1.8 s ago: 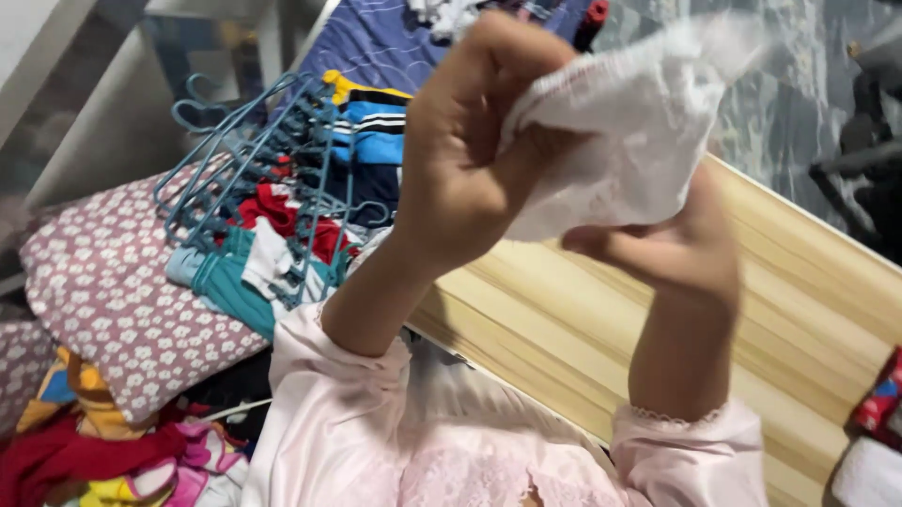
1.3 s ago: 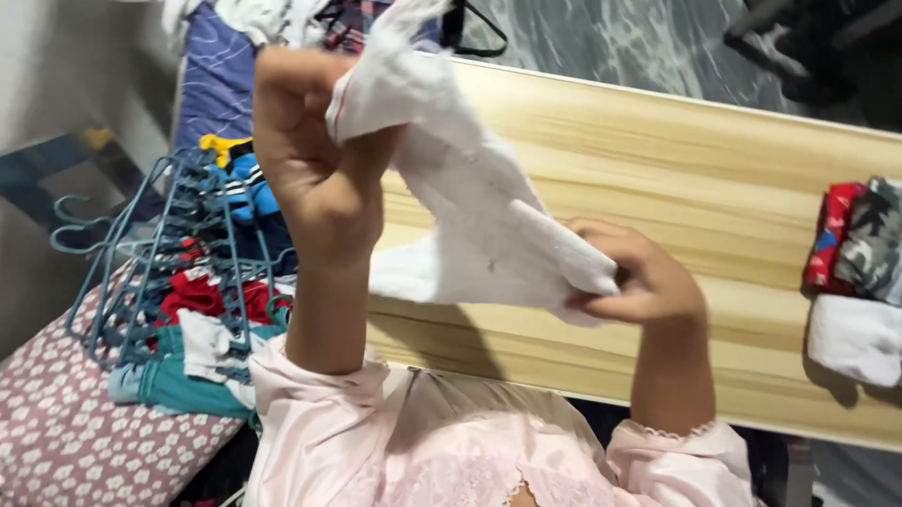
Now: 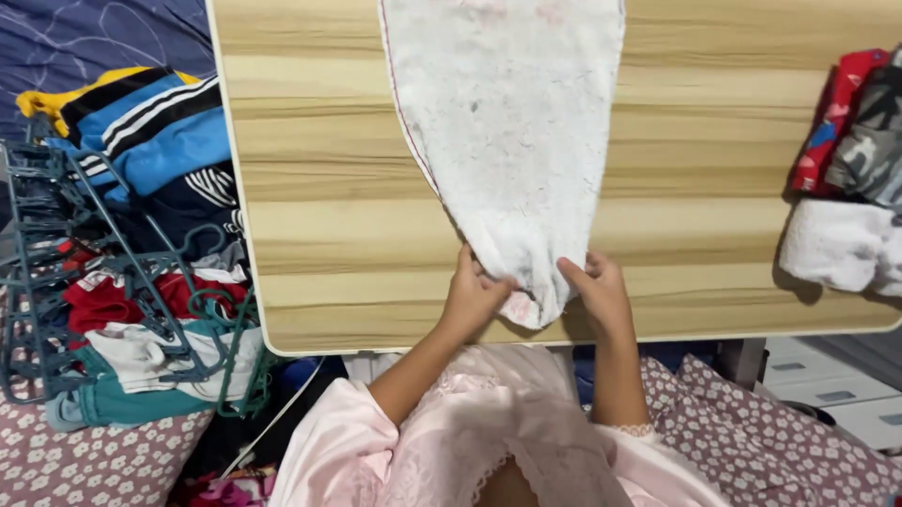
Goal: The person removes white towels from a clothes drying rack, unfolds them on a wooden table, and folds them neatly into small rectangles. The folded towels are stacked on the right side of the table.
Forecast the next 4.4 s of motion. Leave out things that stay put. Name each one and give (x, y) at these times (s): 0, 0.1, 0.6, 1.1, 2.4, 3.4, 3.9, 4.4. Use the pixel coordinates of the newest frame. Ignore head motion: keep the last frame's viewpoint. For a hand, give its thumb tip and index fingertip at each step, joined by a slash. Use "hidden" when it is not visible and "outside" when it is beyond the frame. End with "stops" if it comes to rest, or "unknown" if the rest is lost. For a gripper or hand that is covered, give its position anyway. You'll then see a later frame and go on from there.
white towel with red trim and pink print: (507, 134) (501, 143) (518, 190) (499, 215) (487, 248) (501, 206) (501, 169) (480, 189)
left hand: (509, 284)/(486, 246) (511, 288)/(505, 262) (447, 345)/(460, 275) (423, 371)/(416, 284) (399, 390)/(388, 351) (419, 18)/outside unknown
right hand: (563, 267)/(571, 252) (569, 279)/(567, 257) (595, 329)/(622, 267) (591, 363)/(595, 313) (580, 362)/(585, 365) (609, 59)/(624, 59) outside (663, 47)/(667, 57)

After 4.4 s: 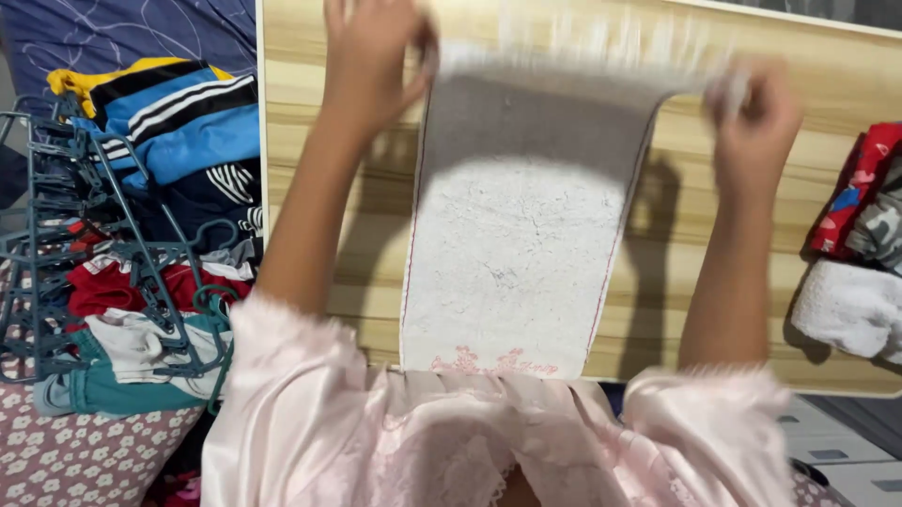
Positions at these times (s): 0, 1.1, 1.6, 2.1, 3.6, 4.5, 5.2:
white towel with red trim and pink print: (519, 211) (514, 247) (511, 232) (536, 144) (525, 246) (753, 203) (562, 208)
left hand: (421, 92)/(417, 90) (427, 161)/(422, 149) (460, 114)/(468, 102) (441, 33)/(450, 29) (610, 217)/(643, 161) (614, 171)/(671, 113) (491, 275)/(490, 250)
right hand: (723, 88)/(725, 98) (624, 204)/(639, 208) (626, 137)/(633, 124) (720, 89)/(731, 81) (600, 264)/(617, 258) (796, 270)/(829, 259) (601, 297)/(607, 281)

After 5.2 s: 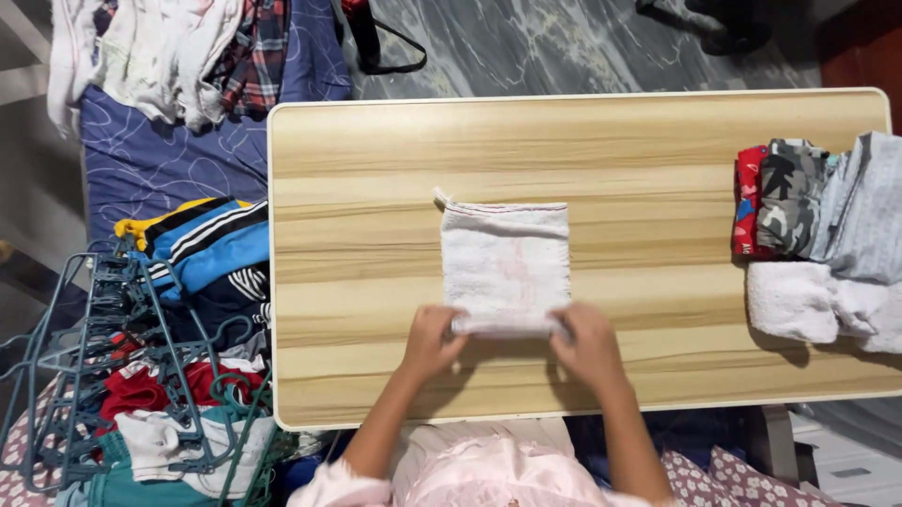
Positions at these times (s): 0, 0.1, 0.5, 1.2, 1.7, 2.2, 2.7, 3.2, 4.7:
white towel with red trim and pink print: (506, 268) (502, 264) (508, 265) (504, 283) (501, 289) (507, 295) (510, 268) (493, 300) (706, 338)
left hand: (464, 335)/(460, 313) (465, 301)/(455, 282) (475, 327)/(474, 294) (454, 267)/(442, 245) (496, 305)/(491, 269) (492, 321)/(472, 276) (483, 254)/(455, 221) (485, 367)/(506, 328) (524, 320)/(519, 284)
right hand: (555, 333)/(555, 316) (551, 293)/(552, 276) (531, 325)/(540, 293) (550, 274)/(558, 261) (501, 293)/(511, 258) (533, 291)/(547, 272) (535, 307)/(523, 294) (507, 369)/(496, 344) (713, 368)/(731, 332)

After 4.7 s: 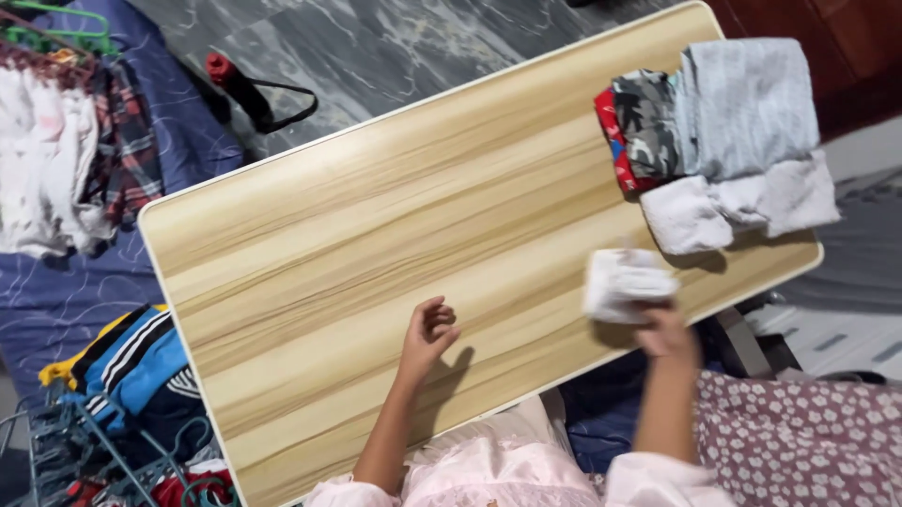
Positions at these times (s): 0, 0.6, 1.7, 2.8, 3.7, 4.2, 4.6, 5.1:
white towel with red trim and pink print: (627, 284) (787, 186) (757, 205) hidden hidden hidden hidden hidden
blue plastic clip hanger: (99, 472) (99, 472) (99, 472) outside outside outside outside outside
left hand: (456, 333)/(440, 301) (449, 325)/(434, 301) (433, 329)/(421, 306) outside outside outside outside outside
right hand: (641, 311)/(646, 271) (802, 188)/(789, 171) (784, 202)/(758, 169) (189, 471)/(155, 458) outside outside outside outside

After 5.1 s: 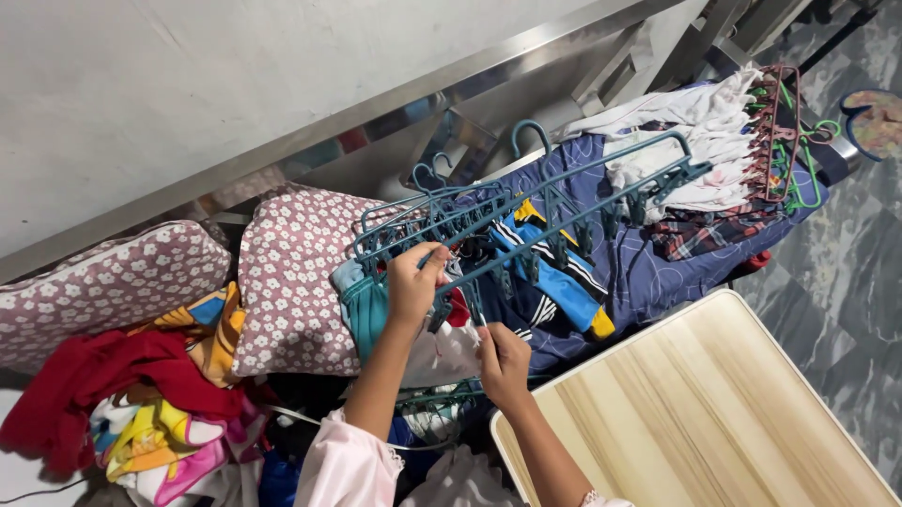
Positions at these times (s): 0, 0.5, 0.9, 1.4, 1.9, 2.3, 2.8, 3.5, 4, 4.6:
white fringed towel with red trim: (445, 352) (451, 351) (446, 339) (442, 350) (445, 349) (438, 351) (448, 356) (455, 391) stops
blue plastic clip hanger: (564, 218) (560, 232) (545, 221) (543, 251) (542, 248) (537, 245) (558, 240) (448, 288) (459, 294) (465, 295)
left hand: (446, 247)/(448, 254) (463, 252)/(460, 258) (451, 255)/(449, 256) (468, 274)/(467, 266) (466, 281)/(466, 270) (457, 273)/(453, 261) (457, 266)/(453, 261) (434, 352)/(411, 336) (445, 378)/(454, 360) (436, 382)/(437, 369)
right hand: (482, 328)/(479, 340) (495, 331)/(483, 339) (492, 319)/(500, 307) (477, 302)/(457, 289) (472, 296)/(464, 295) (470, 294)/(460, 298) (479, 295)/(465, 299) (457, 361)/(460, 350) (451, 378)/(454, 364) (465, 375)/(465, 377)

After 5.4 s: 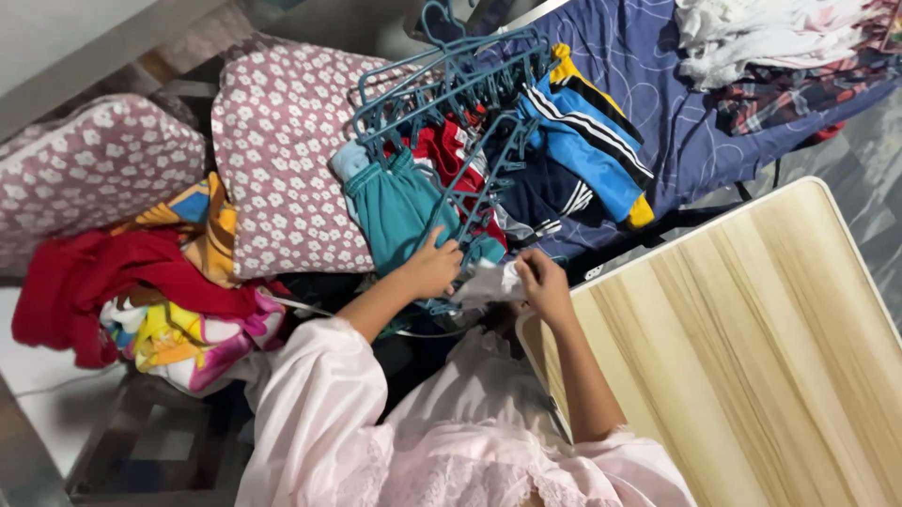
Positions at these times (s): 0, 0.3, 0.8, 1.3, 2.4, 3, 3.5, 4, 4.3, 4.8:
white fringed towel with red trim: (489, 284) (504, 282) (500, 255) (505, 254) (492, 275) (558, 346) outside outside outside (768, 503)
blue plastic clip hanger: (479, 194) (479, 185) (494, 181) (493, 189) (482, 199) (491, 211) (512, 219) stops
left hand: (449, 294)/(447, 275) (446, 278)/(446, 270) (463, 259)/(464, 246) (441, 243)/(442, 226) (429, 260)/(434, 264) (513, 353)/(482, 308) (522, 411)/(547, 405) (673, 488)/(705, 505) (824, 450)/(863, 445) (775, 404)/(799, 367)
right hand: (518, 265)/(519, 268) (557, 256)/(554, 259) (499, 283)/(511, 250) (465, 282)/(466, 274) (461, 332)/(465, 325) (616, 359)/(640, 374) outside outside outside outside

